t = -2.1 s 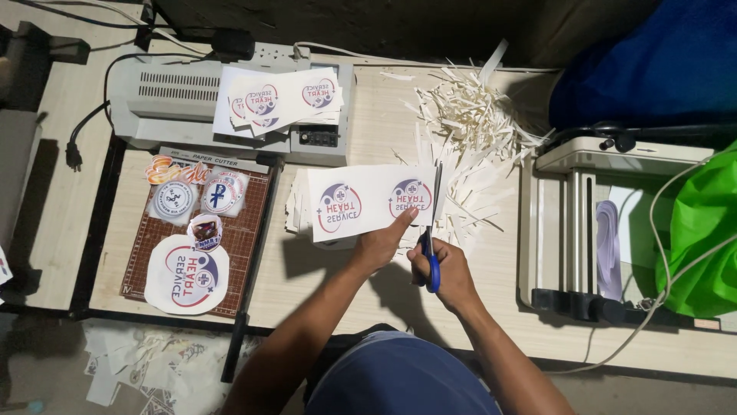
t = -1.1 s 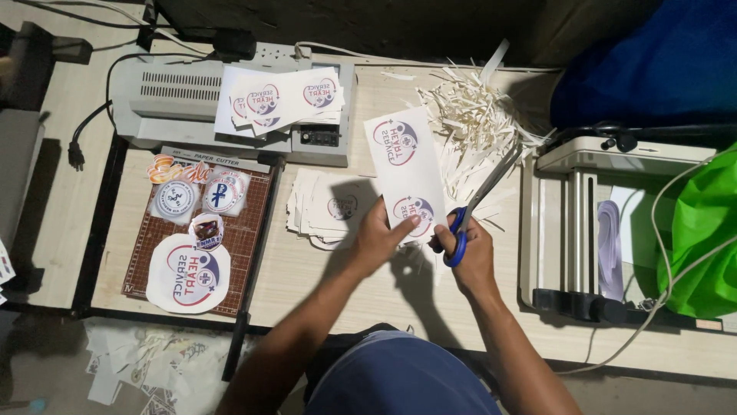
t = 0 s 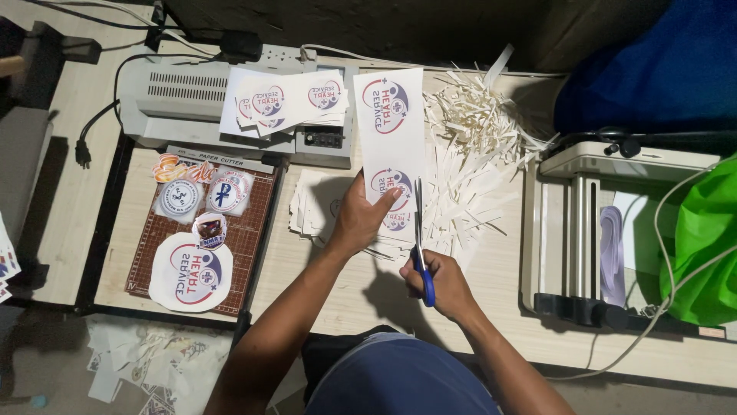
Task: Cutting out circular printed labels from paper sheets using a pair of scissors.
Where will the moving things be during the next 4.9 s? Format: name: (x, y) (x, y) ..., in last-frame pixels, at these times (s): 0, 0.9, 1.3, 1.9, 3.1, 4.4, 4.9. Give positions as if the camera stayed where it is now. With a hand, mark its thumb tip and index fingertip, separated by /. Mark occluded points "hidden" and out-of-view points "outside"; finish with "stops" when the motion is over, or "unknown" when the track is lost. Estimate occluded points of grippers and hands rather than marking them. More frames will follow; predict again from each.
blue-handled scissors: (419, 248) (431, 236) (430, 234) (442, 227) (449, 228) (506, 189) (491, 199)
paper sheet with two heart logos: (389, 148) (411, 167) (409, 168) (420, 183) (425, 197) (435, 234) (412, 198)
left hand: (399, 191)/(393, 173) (412, 213)/(408, 191) (411, 213)/(407, 194) (417, 228)/(415, 204) (419, 243)/(418, 223) (418, 270)/(414, 234) (362, 200)/(361, 189)
right hand: (402, 270)/(407, 276) (408, 259)/(411, 264) (408, 257)/(416, 267) (417, 246)/(418, 251) (426, 237)/(422, 236) (468, 206)/(475, 201) (458, 216)/(459, 216)

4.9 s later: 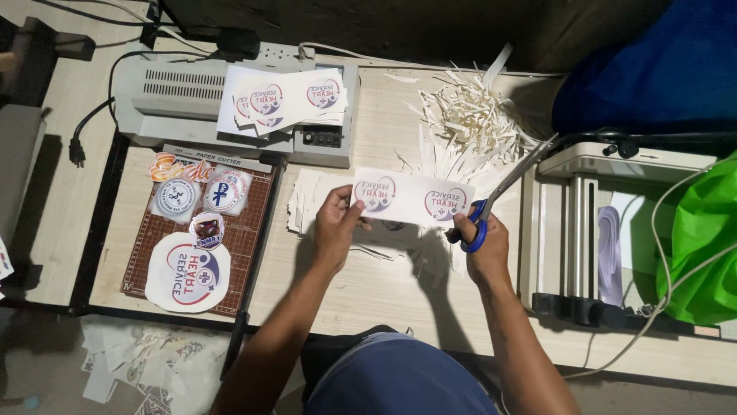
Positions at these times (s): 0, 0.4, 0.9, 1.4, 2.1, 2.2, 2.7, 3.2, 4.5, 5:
blue-handled scissors: (491, 199) (475, 203) (461, 209) (457, 217) (457, 231) (456, 234) (454, 232) (454, 231) (469, 208) (440, 218)
paper sheet with two heart logos: (412, 198) (363, 158) (290, 90) (294, 99) stops
paper sheet with two heart logos: (369, 209) (369, 209) (369, 209) (369, 209) (369, 209) (369, 209) (365, 208) (365, 207) (385, 209) (355, 206)
left hand: (362, 200)/(360, 189) (320, 175)/(318, 167) (252, 108)/(251, 103) (285, 137)/(278, 132) (335, 201)/(332, 187) (331, 198)/(329, 187) (326, 191)/(321, 189) (327, 193)/(323, 179) (346, 224)/(356, 210) (400, 217)/(397, 207)
right hand: (458, 216)/(459, 216) (449, 218)/(448, 221) (439, 225)/(438, 229) (437, 235)/(435, 237) (437, 249)/(434, 253) (436, 249)/(434, 252) (434, 249)/(432, 251) (434, 247)/(431, 251) (439, 229)/(443, 226) (417, 237)/(419, 233)

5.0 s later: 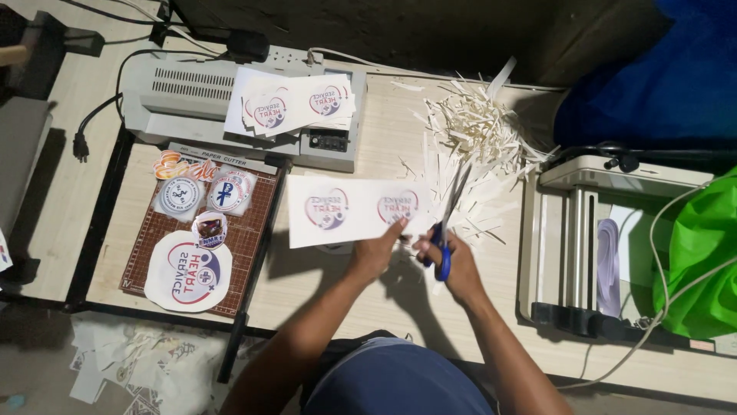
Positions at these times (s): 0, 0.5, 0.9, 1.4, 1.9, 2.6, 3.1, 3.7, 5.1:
blue-handled scissors: (444, 225) (415, 252) (418, 249) (427, 247) (443, 245) (472, 228) (439, 232) (417, 252) (427, 239)
paper sheet with two heart logos: (359, 210) (348, 198) (349, 197) (363, 203) (383, 211) (402, 199) (401, 164) (393, 147) (409, 164)
left hand: (405, 222)/(402, 212) (399, 205)/(397, 195) (403, 202)/(400, 191) (414, 212)/(412, 201) (429, 225)/(427, 216) (410, 247)/(418, 227) (403, 214)/(400, 205) (400, 196)/(396, 190) (410, 215)/(406, 198)
right hand: (422, 243)/(423, 239) (397, 276)/(398, 271) (400, 271)/(404, 278) (406, 268)/(411, 275) (421, 267)/(426, 276) (442, 246)/(444, 245) (415, 255)/(418, 251) (398, 278)/(403, 276) (406, 259)/(412, 267)

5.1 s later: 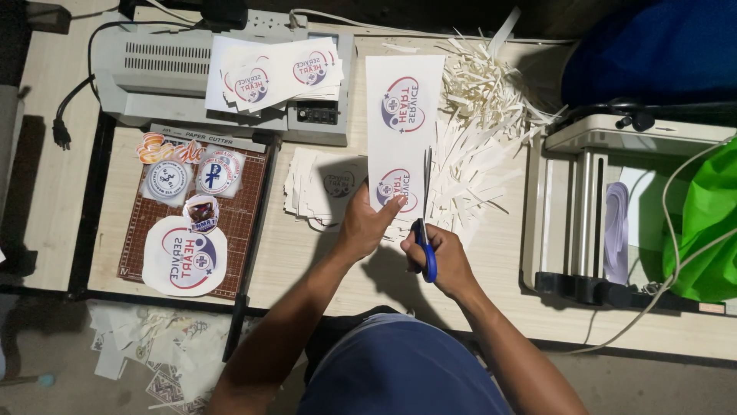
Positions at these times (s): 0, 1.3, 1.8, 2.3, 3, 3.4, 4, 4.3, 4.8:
blue-handled scissors: (424, 220) (435, 219) (438, 215) (443, 211) (452, 204) (451, 204) (525, 171) (498, 181) (428, 223)
paper sheet with two heart logos: (401, 142) (411, 159) (413, 166) (418, 168) (428, 180) (427, 180) (425, 200) (405, 178) (349, 181)
left hand: (404, 198)/(400, 179) (409, 214)/(406, 198) (412, 221)/(410, 205) (413, 224)/(411, 210) (421, 233)/(420, 211) (422, 234)/(420, 214) (386, 233)/(379, 199) (350, 176)/(368, 162) (397, 187)/(396, 178)
right hand: (402, 242)/(408, 250) (410, 241)/(410, 240) (414, 234)/(413, 240) (416, 230)/(417, 235) (427, 210)/(425, 213) (426, 209)/(425, 215) (485, 191)/(493, 184) (462, 199)/(458, 201) (406, 249)/(407, 245)

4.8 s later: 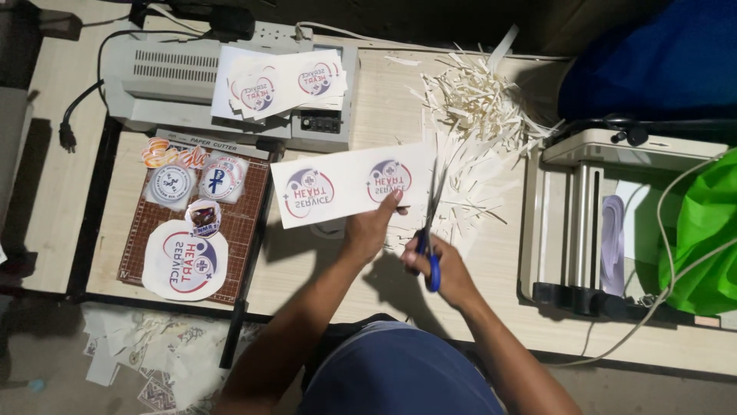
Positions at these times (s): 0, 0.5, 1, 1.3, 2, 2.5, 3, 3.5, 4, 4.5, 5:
blue-handled scissors: (428, 228) (414, 238) (416, 235) (426, 229) (452, 223) (485, 210) (464, 203) (414, 241) (416, 236) (420, 230) (425, 223)
paper sheet with two heart logos: (351, 186) (350, 184) (354, 181) (368, 187) (399, 187) (409, 180) (413, 160) (381, 143) (384, 143) (396, 149) (400, 155)
left hand: (399, 192)/(398, 184) (399, 189)/(399, 178) (404, 189)/(402, 180) (413, 200)/(410, 192) (441, 207)/(436, 203) (423, 222)/(421, 210) (415, 211)/(409, 198) (393, 182)/(389, 169) (394, 185)/(391, 167) (401, 194)/(398, 171) (405, 203)/(401, 179)
right hand: (407, 254)/(408, 250) (395, 264)/(399, 264) (398, 259)/(405, 268) (405, 252)/(408, 258) (428, 242)/(431, 253) (456, 228)/(453, 229) (435, 224)/(438, 220) (395, 269)/(401, 266) (399, 262)/(403, 267) (402, 253)/(404, 257) (403, 245)/(407, 253)

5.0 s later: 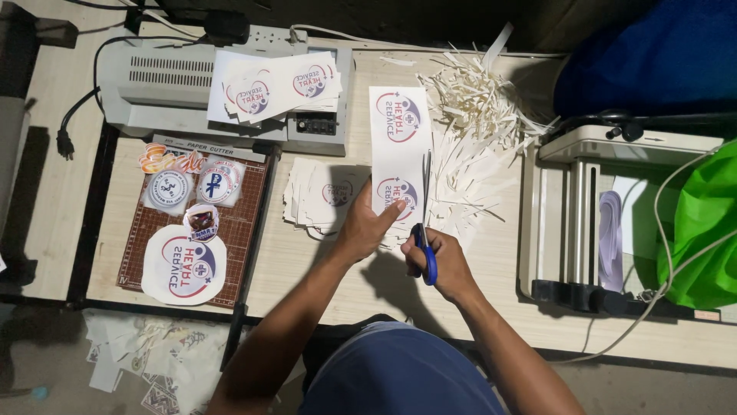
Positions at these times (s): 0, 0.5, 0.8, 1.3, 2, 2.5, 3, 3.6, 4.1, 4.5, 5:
blue-handled scissors: (424, 224) (426, 222) (436, 215) (438, 215) (448, 214) (449, 213) (499, 179) (500, 193) (485, 193) (475, 199) (465, 205)
paper sheet with two heart logos: (398, 156) (400, 158) (413, 174) (415, 175) (425, 188) (428, 188) (435, 215) (415, 195) (398, 192) (297, 101) (282, 82)
left hand: (404, 204)/(400, 180) (404, 205)/(401, 182) (412, 221)/(407, 196) (413, 223)/(411, 204) (420, 235)/(418, 211) (423, 235)/(420, 210) (422, 252)/(422, 222) (366, 203)/(361, 186) (351, 195)/(350, 189) (259, 127)/(259, 120) (239, 98)/(233, 94)
right hand: (403, 245)/(407, 253) (404, 245)/(411, 254) (413, 231)/(412, 235) (412, 226)/(416, 241) (426, 219)/(421, 220) (427, 216)/(425, 225) (464, 198)/(465, 199) (467, 210)/(469, 210) (456, 211)/(458, 210) (451, 219)/(451, 221) (443, 222)/(441, 225)

